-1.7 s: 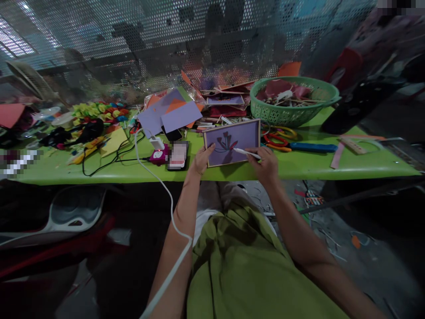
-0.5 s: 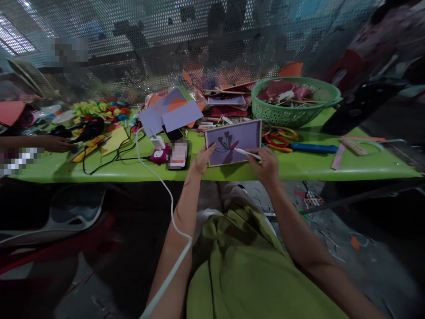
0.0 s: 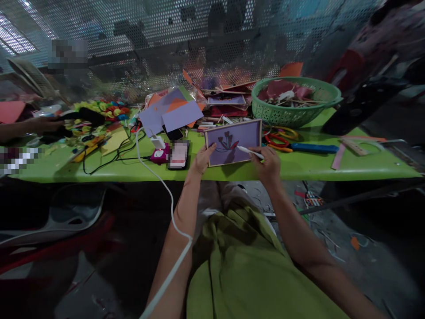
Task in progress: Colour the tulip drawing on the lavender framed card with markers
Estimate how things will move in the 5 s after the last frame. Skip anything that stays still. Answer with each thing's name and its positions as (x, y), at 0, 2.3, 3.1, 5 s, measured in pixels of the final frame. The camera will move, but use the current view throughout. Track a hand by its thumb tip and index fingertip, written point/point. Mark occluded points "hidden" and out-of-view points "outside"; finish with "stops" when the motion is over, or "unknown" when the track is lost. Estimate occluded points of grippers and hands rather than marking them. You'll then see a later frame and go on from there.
white marker with red tip: (251, 152) (231, 157) (231, 157) (239, 159)
right hand: (249, 153)/(247, 153) (230, 158)/(227, 156) (231, 158)/(227, 155) (238, 159)/(236, 159)

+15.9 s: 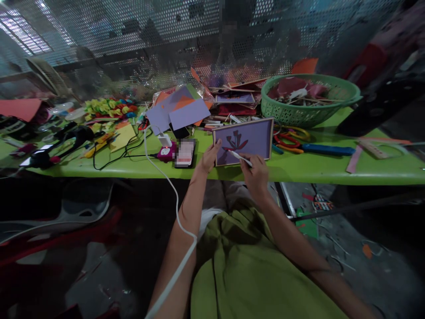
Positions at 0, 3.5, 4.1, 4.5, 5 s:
white marker with red tip: (240, 158) (263, 154) (267, 156) (265, 157) (264, 158)
right hand: (241, 159)/(237, 159) (264, 156)/(262, 154) (269, 158)/(266, 156) (269, 158)/(265, 157) (268, 159)/(262, 158)

